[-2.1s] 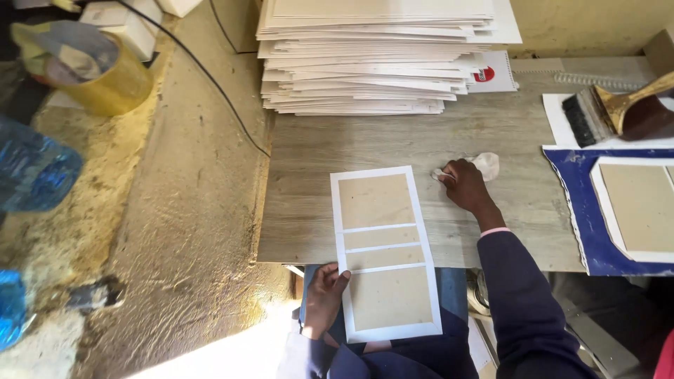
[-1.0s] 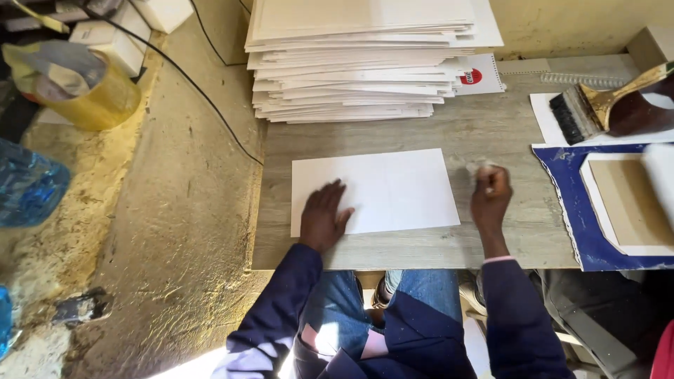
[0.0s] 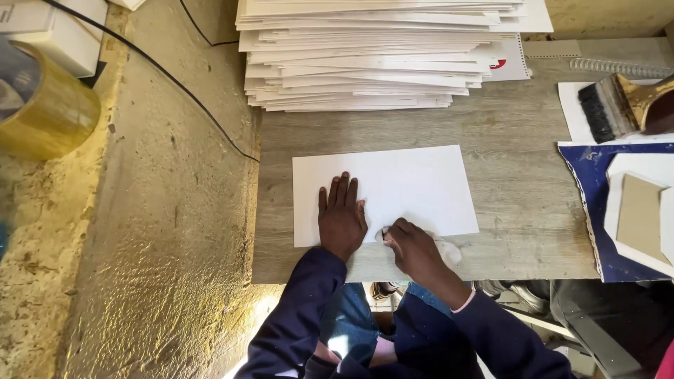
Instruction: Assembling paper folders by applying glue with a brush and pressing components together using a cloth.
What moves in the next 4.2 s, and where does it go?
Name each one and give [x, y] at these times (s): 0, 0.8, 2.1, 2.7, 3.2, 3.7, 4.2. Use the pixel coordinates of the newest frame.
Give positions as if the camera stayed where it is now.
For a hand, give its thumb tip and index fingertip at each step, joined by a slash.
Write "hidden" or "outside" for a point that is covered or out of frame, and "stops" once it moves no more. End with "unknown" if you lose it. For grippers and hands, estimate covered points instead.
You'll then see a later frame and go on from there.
white paper-covered cardboard folder: [384, 196] [384, 200] [386, 199] [383, 206] [377, 208] [378, 212] [376, 214]
small crumpled white cloth: [440, 251] [425, 252] [422, 186] [370, 215] [398, 164] [441, 163] [419, 231]
left hand: [362, 200]/[354, 180] [347, 202]/[332, 181] [349, 215]/[332, 191] [346, 221]/[329, 195] [341, 227]/[324, 201] stops
right hand: [389, 240]/[388, 241] [369, 240]/[369, 241] [422, 190]/[423, 190] [376, 215]/[377, 216] [403, 176]/[401, 172] [443, 167]/[447, 165] [424, 230]/[425, 235]

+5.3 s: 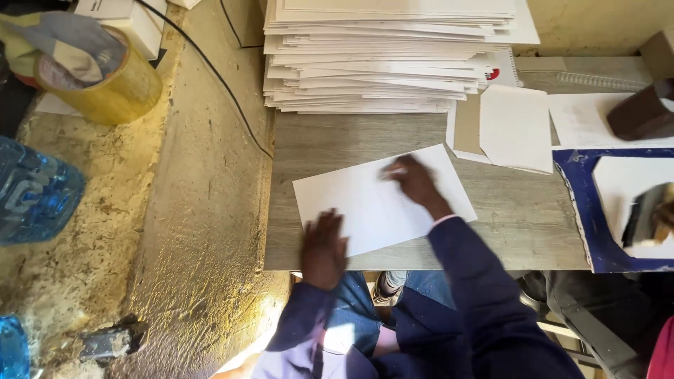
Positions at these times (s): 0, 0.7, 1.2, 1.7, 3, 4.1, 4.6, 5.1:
white paper-covered cardboard folder: [384, 202] [385, 203] [389, 218] [459, 159] outside stops
small crumpled white cloth: [390, 173] [352, 252] [282, 214] [302, 211] [300, 213] [354, 126] stops
white paper-covered cardboard folder: [500, 127] [500, 127] [500, 127] [500, 127] [499, 131] [438, 260] [384, 252] [400, 236]
left hand: [348, 237]/[344, 215] [360, 259]/[343, 223] [273, 227]/[267, 215] [301, 230]/[307, 217] [299, 235]/[306, 219] [380, 287]/[374, 288] [354, 248]/[355, 238] [317, 217]/[317, 197]
right hand: [382, 179]/[382, 175] [352, 256]/[349, 246] [358, 283]/[354, 246] [512, 154]/[514, 182] [526, 130]/[556, 136] [484, 241]/[476, 235] [437, 222]/[423, 224] [536, 198]/[523, 187]

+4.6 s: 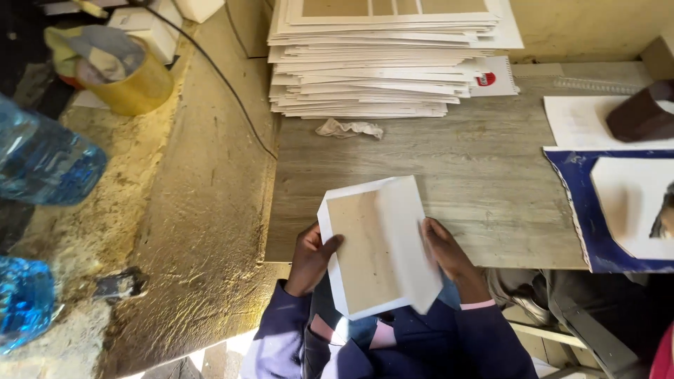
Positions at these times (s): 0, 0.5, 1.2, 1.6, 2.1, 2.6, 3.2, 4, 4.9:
small crumpled white cloth: [350, 130] [350, 130] [350, 130] [350, 130] [350, 130] [350, 130] [350, 130] [350, 130] [422, 159]
white paper-covered cardboard folder: [377, 247] [395, 232] [382, 214] [375, 212] [374, 211] [378, 219] [383, 221] [375, 220] [367, 211]
left hand: [345, 238]/[346, 229] [313, 212]/[314, 194] [309, 184]/[306, 179] [364, 191]/[357, 176] [371, 196]/[369, 179] [372, 197]/[371, 187] [354, 195]/[338, 179] [339, 202]/[332, 183] [336, 204]/[329, 185]
right hand: [431, 221]/[418, 224] [529, 200]/[517, 190] [441, 181]/[438, 172] [373, 197]/[380, 174] [378, 200]/[377, 189] [378, 196]/[394, 186] [398, 192]/[411, 186] [357, 209]/[361, 194] [427, 176]/[427, 173]

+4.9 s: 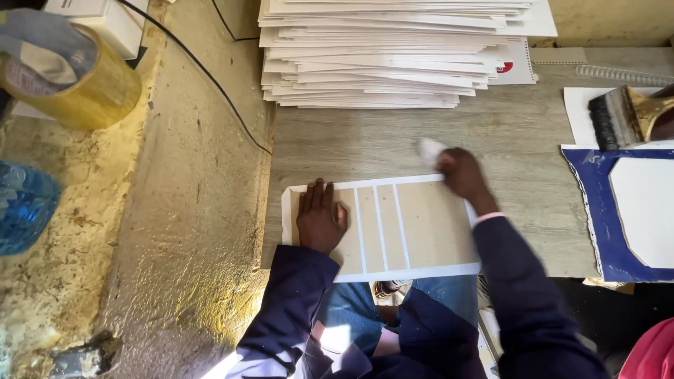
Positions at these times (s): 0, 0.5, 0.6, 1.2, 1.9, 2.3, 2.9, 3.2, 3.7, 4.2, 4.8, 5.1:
small crumpled white cloth: [433, 153] [371, 161] [376, 155] [278, 187] [349, 115] stops
white paper-covered cardboard folder: [379, 228] [381, 223] [383, 228] [385, 226] [395, 292] [417, 269] [386, 205] [382, 212] stops
left hand: [339, 203]/[331, 182] [339, 202]/[327, 181] [339, 202]/[327, 181] [344, 214]/[336, 207] [337, 263]/[325, 259] [390, 259]/[376, 237] [315, 166]/[307, 164] [352, 179]/[341, 160] [371, 189]/[374, 178] [365, 190]/[352, 168] [350, 185]/[349, 176] [348, 183]/[348, 176]
right hand: [436, 171]/[436, 166] [378, 184]/[379, 179] [380, 177]/[381, 170] [294, 192]/[292, 192] [368, 205]/[362, 171] [393, 214]/[403, 195] [451, 156]/[446, 151] [383, 183]/[390, 165] [382, 190]/[386, 179] [383, 191]/[403, 176] [385, 190]/[393, 173] [402, 195]/[422, 165]

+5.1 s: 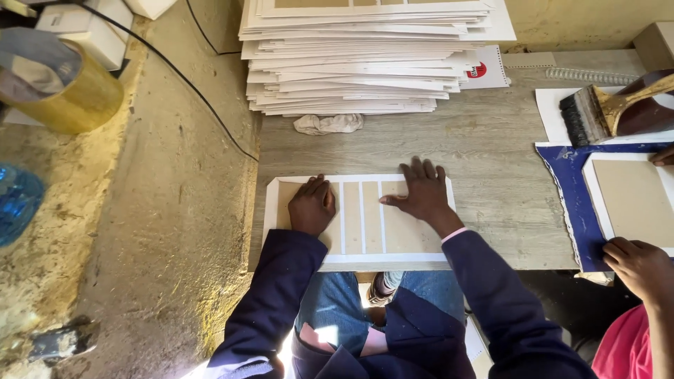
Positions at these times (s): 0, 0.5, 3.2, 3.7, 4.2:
small crumpled white cloth: [329, 124] [329, 124] [410, 168] [409, 168] [346, 170]
left hand: [329, 188]/[330, 181] [324, 188]/[310, 171] unknown
right hand: [382, 197]/[400, 168] [385, 191]/[402, 179] [419, 176]/[426, 178] [421, 178]/[427, 177] [354, 178]/[358, 170]

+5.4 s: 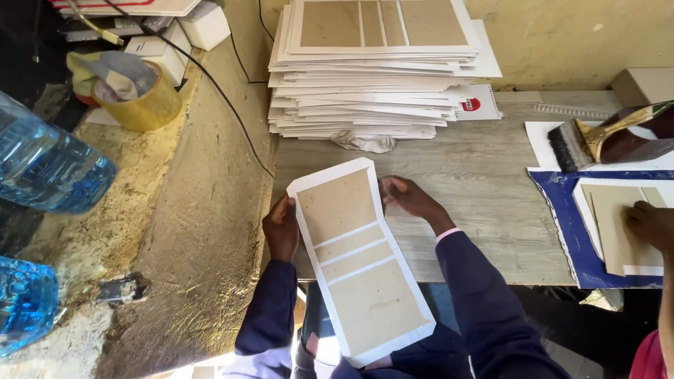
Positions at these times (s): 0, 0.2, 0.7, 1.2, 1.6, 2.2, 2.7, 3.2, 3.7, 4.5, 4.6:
small crumpled white cloth: [363, 142] [363, 142] [363, 142] [363, 142] [363, 142] [363, 142] [363, 142] [363, 142] [363, 142] [377, 173] [405, 150]
white paper-covered cardboard folder: [356, 258] [359, 252] [371, 254] [371, 262] [371, 264] stops
left hand: [293, 201]/[292, 191] [301, 190]/[302, 180] [328, 177]/[328, 171] [330, 182]/[330, 175] [322, 190]/[327, 182] [328, 200]/[332, 199] [331, 195]/[334, 185] [346, 205]/[344, 186] [344, 205]/[344, 187] [338, 206]/[341, 200] [336, 204]/[340, 199]
right hand: [390, 187]/[379, 185] [390, 172]/[383, 165] [409, 172]/[409, 169] [413, 178]/[411, 182] [409, 179]/[407, 183] [414, 187]/[406, 191] [353, 205]/[357, 181] [348, 210]/[351, 202] [370, 196]/[381, 190] [401, 186]/[396, 180] [402, 193]/[394, 180]

